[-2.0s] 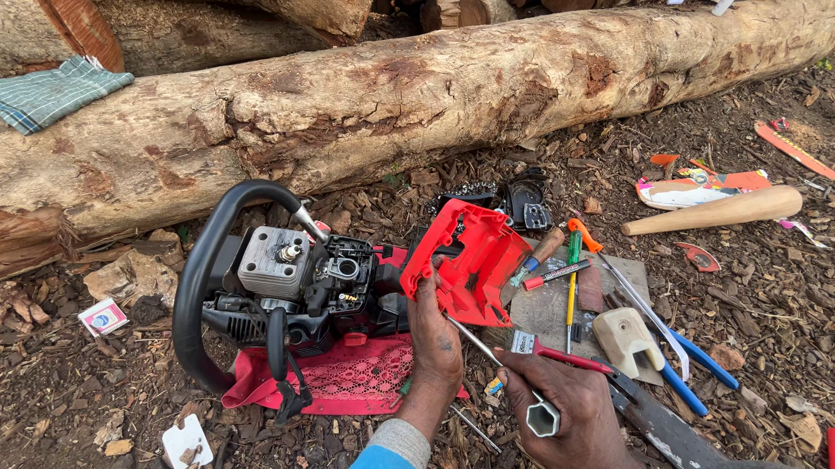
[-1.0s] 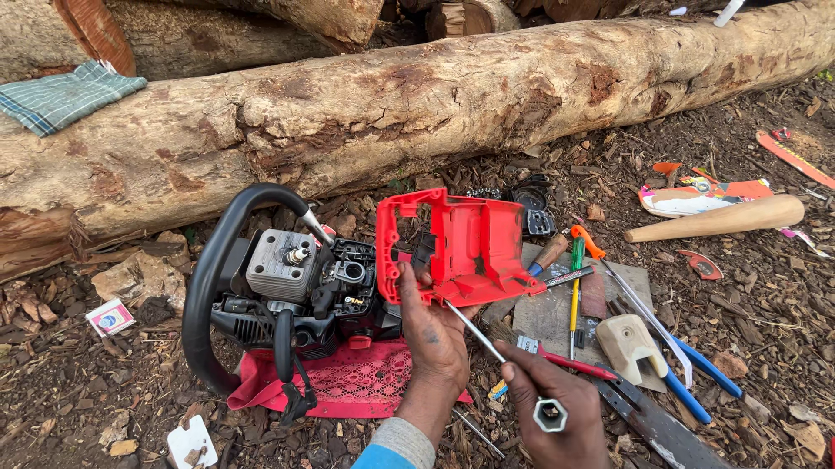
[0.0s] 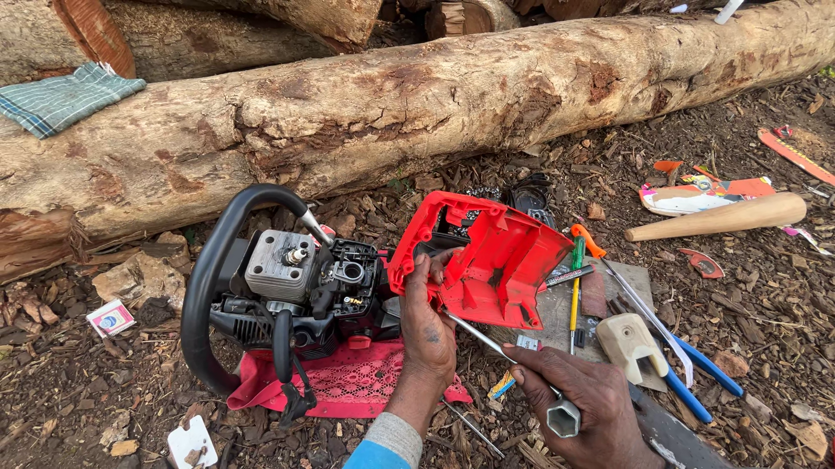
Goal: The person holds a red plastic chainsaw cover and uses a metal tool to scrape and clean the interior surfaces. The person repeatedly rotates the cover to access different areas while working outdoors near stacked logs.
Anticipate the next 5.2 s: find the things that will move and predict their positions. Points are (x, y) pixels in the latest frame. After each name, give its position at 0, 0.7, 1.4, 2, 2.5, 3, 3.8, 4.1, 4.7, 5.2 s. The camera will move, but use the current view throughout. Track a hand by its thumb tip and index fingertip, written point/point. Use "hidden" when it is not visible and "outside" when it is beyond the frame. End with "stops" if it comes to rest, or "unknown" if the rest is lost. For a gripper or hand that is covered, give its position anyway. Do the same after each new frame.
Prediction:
red plastic chainsaw cover: (483, 258) (488, 262) (472, 255) (466, 242) (479, 249) (469, 242) (490, 258) (492, 257) (506, 268) (468, 234)
metal socket wrench with screwdriver tip: (522, 367) (519, 369) (498, 377) (525, 365) (525, 365) (506, 370) (533, 357) (531, 356) (535, 362) (579, 349)
left hand: (415, 262)/(436, 273) (413, 261)/(437, 280) (409, 275)/(435, 280) (402, 261)/(436, 250) (424, 264)/(440, 261) (400, 261)/(428, 272) (419, 251)/(447, 269) (419, 252)/(446, 271) (432, 260)/(454, 278) (462, 259)/(450, 242)
right hand: (518, 377)/(513, 349) (516, 378)/(510, 352) (497, 386)/(493, 363) (521, 368)/(518, 344) (519, 373)/(515, 347) (501, 379)/(496, 342) (533, 369)/(522, 342) (530, 367)/(521, 341) (534, 371)/(526, 348) (574, 356)/(564, 330)

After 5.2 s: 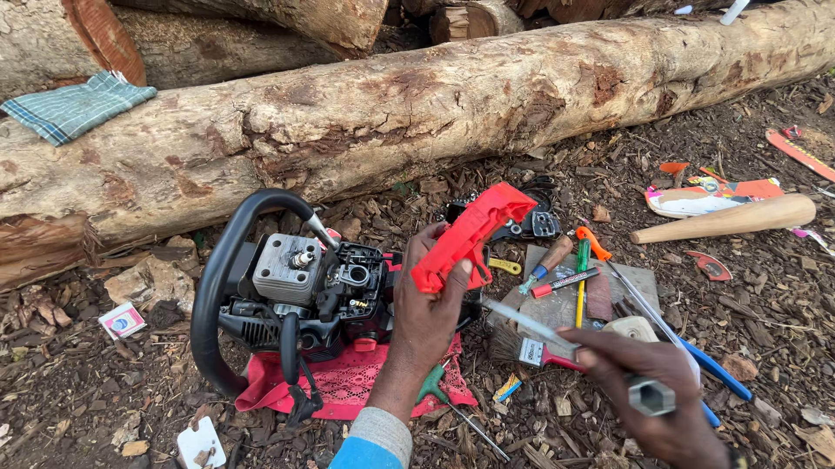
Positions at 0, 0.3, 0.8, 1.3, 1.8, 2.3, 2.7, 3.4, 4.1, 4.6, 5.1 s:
red plastic chainsaw cover: (472, 237) (537, 312) (526, 306) (529, 287) (513, 314) (515, 315) (526, 369) (514, 400) (475, 309) (438, 293) (429, 282)
metal socket wrench with screwdriver tip: (584, 352) (758, 294) (592, 316) (621, 295) (607, 318) (587, 316) (585, 301) (552, 314) (607, 313) (532, 353) (511, 376)
left hand: (467, 262)/(455, 246) (491, 321)/(498, 313) (473, 309)/(478, 300) (479, 302)/(473, 283) (440, 256)/(464, 281) (448, 267)/(485, 285) (450, 285)/(511, 321) (504, 334)/(551, 347) (436, 283)/(475, 262) (394, 266)/(422, 244) (380, 275)/(407, 243)
right hand: (579, 358)/(570, 333) (721, 296)/(762, 269) (587, 330)/(582, 299) (603, 312)/(597, 281) (575, 317)/(564, 315) (563, 324)/(555, 324) (579, 328)/(574, 299) (556, 354)/(547, 294) (594, 324)/(589, 291) (534, 365)/(527, 353) (515, 386)/(511, 363)

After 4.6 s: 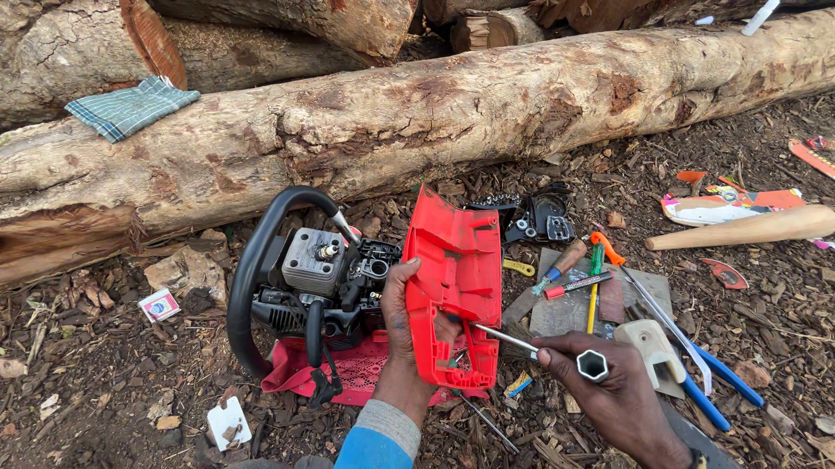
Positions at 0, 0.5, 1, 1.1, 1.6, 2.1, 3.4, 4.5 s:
red plastic chainsaw cover: (453, 289) (445, 278) (435, 274) (435, 274) (437, 276) (422, 270) (431, 269) (429, 273)
metal socket wrench with screwdriver tip: (543, 350) (522, 370) (509, 368) (514, 361) (518, 365) (536, 352) (512, 362) (525, 366)
left hand: (412, 261)/(438, 242) (399, 269)/(425, 241) (384, 281)/(411, 242) (383, 277)/(413, 238) (387, 284)/(412, 237) (368, 281)/(401, 233) (386, 279)/(405, 232) (375, 265)/(409, 235)
right hand: (544, 362)/(538, 351) (525, 380)/(522, 358) (512, 381)/(509, 345) (515, 376)/(514, 349) (515, 377)/(518, 352) (527, 351)/(518, 354) (509, 375)/(506, 346) (528, 381)/(523, 351)

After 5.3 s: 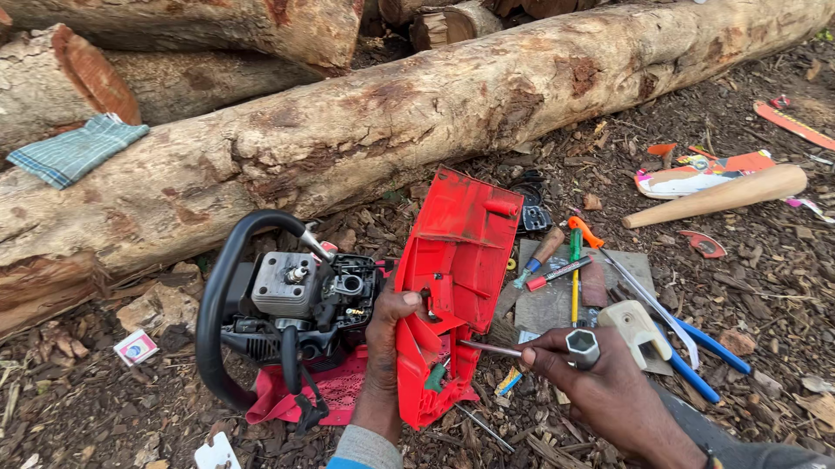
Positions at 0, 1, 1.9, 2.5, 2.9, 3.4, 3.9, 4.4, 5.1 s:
red plastic chainsaw cover: (450, 289) (473, 305) (451, 284) (451, 286) (445, 289) (419, 281) (441, 291) (407, 264) (422, 260)
metal socket wrench with screwdriver tip: (532, 352) (532, 373) (517, 358) (522, 351) (516, 355) (524, 349) (553, 342) (568, 324) (545, 339)
left hand: (408, 308)/(428, 271) (440, 304)/(455, 255) (419, 289)/(427, 241) (423, 288)/(425, 244) (412, 290)/(419, 246) (370, 288)/(399, 250) (395, 301)/(416, 263) (386, 285)/(384, 262) (394, 276)/(398, 255)
right hand: (526, 358)/(526, 360) (531, 384)/(523, 367) (516, 368)/(511, 345) (518, 359)/(517, 345) (514, 364)/(507, 351) (517, 356)/(513, 341) (555, 342)/(548, 346) (570, 327)/(561, 321) (540, 342)/(537, 327)

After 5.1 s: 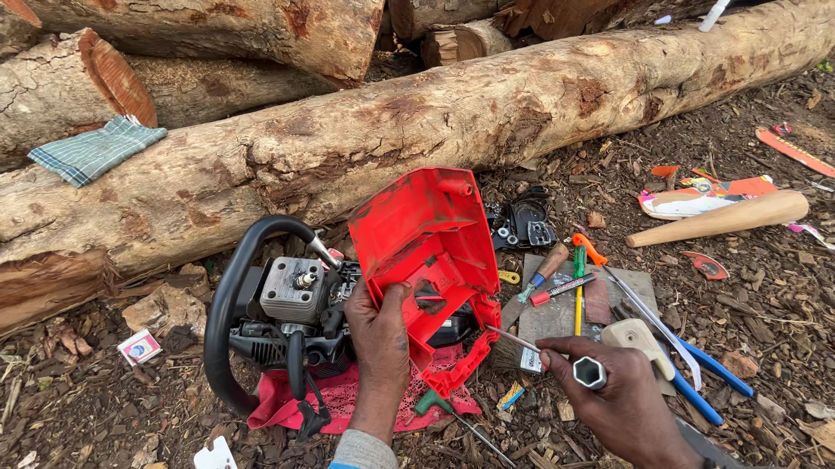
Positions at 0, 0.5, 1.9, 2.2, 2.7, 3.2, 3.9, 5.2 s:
red plastic chainsaw cover: (428, 271) (410, 275) (416, 267) (423, 268) (433, 271) (461, 281) (447, 276) (448, 292)
metal socket wrench with screwdriver tip: (548, 354) (540, 353) (509, 367) (557, 345) (516, 367) (546, 356) (541, 357) (526, 391)
left hand: (400, 285)/(405, 265) (391, 294)/(389, 269) (395, 289)/(390, 261) (394, 290)/(400, 269) (402, 289)/(404, 261) (431, 290)/(423, 261) (420, 279)/(425, 265) (406, 278)/(436, 272)
right hand: (543, 358)/(541, 343) (540, 359)/(537, 342) (516, 386)/(515, 350) (556, 346)/(554, 355) (526, 381)/(515, 352) (543, 355)/(542, 329) (533, 394)/(517, 367) (526, 396)/(518, 378)

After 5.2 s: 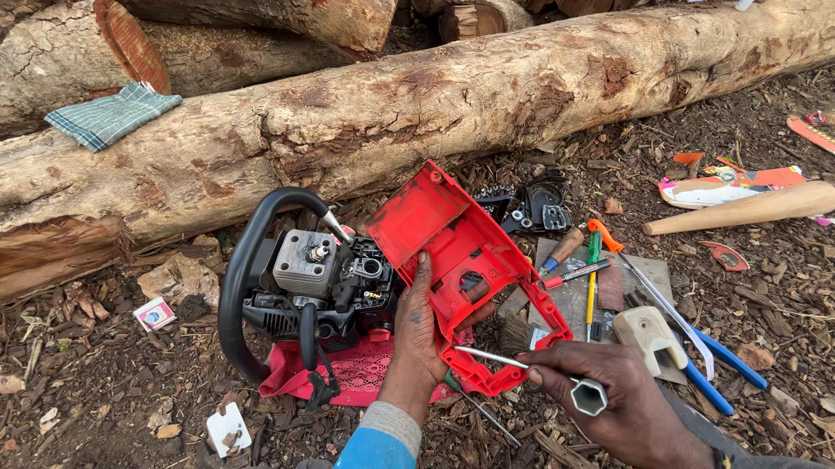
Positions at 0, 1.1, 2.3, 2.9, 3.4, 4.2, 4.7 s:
red plastic chainsaw cover: (459, 271) (450, 267) (429, 272) (379, 291) (372, 293) (404, 290) (389, 296)
metal socket wrench with screwdriver tip: (535, 371) (524, 383) (519, 390) (514, 380) (509, 393) (506, 384) (489, 387)
left hand: (418, 255)/(447, 251) (411, 255)/(428, 241) (389, 262)/(434, 265) (340, 290)/(392, 265) (331, 298)/(391, 274) (366, 289)/(422, 272) (349, 295)/(392, 271)
right hand: (534, 376)/(527, 359) (527, 389)/(524, 373) (524, 404)/(515, 380) (513, 382)/(493, 370) (499, 399)/(484, 371) (496, 396)/(487, 369) (481, 403)/(478, 364)

